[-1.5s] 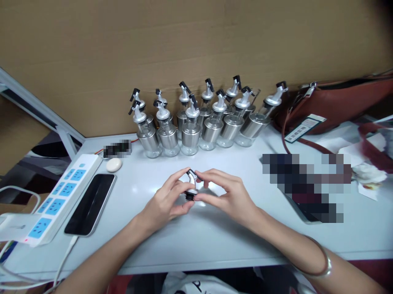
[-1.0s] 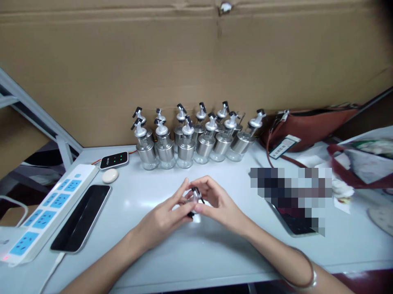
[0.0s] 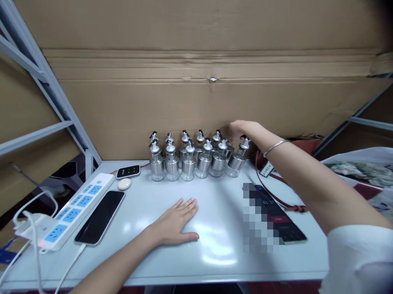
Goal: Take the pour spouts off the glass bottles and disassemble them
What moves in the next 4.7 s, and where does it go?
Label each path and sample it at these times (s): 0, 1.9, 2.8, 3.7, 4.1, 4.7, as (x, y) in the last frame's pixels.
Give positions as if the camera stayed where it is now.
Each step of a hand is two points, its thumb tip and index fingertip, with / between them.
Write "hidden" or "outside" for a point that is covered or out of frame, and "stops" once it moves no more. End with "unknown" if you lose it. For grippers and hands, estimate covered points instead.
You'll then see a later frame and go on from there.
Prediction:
silver and black pour spout: hidden (218, 191) (211, 193) (230, 184) (236, 164) (242, 145)
glass bottle with steel sleeve: (229, 151) (207, 217) (206, 213) (215, 207) (224, 185) (232, 164)
right hand: (230, 142)/(232, 139) (222, 190)/(227, 176) (214, 194)/(212, 185) (220, 198)/(216, 187) unknown

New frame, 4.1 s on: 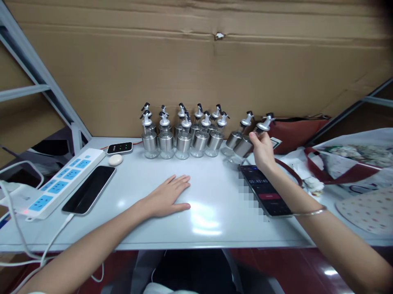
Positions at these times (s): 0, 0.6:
silver and black pour spout: (234, 140) (243, 122)
glass bottle with steel sleeve: (219, 161) (229, 143)

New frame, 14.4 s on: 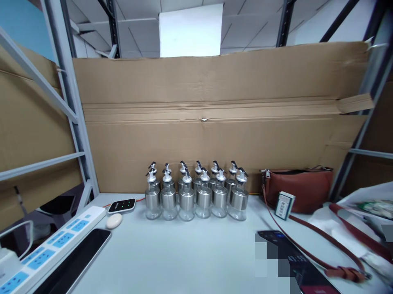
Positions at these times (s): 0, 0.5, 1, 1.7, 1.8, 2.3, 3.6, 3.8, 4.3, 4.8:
glass bottle with steel sleeve: (153, 201) (153, 201) (153, 201) (152, 192) (149, 189) (166, 222) (180, 230) (171, 226) (158, 221) (151, 203)
silver and black pour spout: (151, 176) (151, 176) (151, 176) (148, 165) (143, 156) (199, 184) (208, 177) (202, 174) (224, 160) (200, 190)

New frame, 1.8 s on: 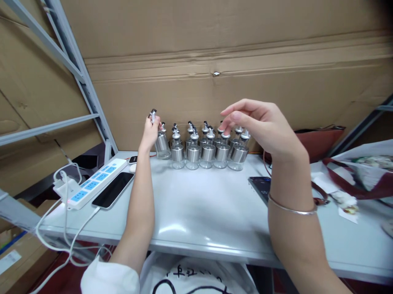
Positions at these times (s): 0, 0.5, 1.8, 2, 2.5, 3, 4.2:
glass bottle with steel sleeve: (161, 145) (177, 163) (189, 161) (182, 160) (171, 160) (163, 155) (171, 161)
silver and black pour spout: (153, 117) (205, 138) (214, 129) (209, 129) (231, 116) (205, 144) (198, 134)
left hand: (160, 115)/(160, 119) (209, 144)/(203, 147) (230, 134)/(214, 143) (222, 136)/(209, 143) (191, 146)/(186, 139) (169, 137)/(166, 135) (213, 145)/(200, 144)
right hand: (227, 114)/(222, 119) (206, 129)/(210, 130) (220, 109)/(228, 130) (216, 113)/(223, 131) (243, 94)/(238, 116) (200, 136)/(213, 142) (201, 127)/(207, 136)

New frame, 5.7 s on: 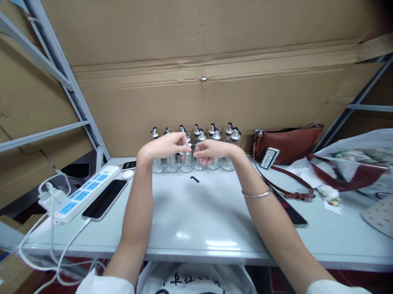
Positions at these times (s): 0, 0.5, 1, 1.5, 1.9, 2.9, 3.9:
silver and black pour spout: (187, 148) (191, 143) (195, 143) (193, 140) (195, 138) (184, 157) (185, 162)
left hand: (192, 150)/(184, 149) (197, 141)/(190, 144) (201, 140)/(195, 146) (200, 134)/(197, 137) (199, 134)/(190, 136) (187, 154)/(183, 155) (187, 159)/(184, 159)
right hand: (192, 158)/(196, 158) (197, 135)/(199, 140) (198, 131)/(202, 139) (195, 128)/(204, 137) (195, 124)/(205, 136) (194, 170)/(192, 168) (198, 181)/(195, 179)

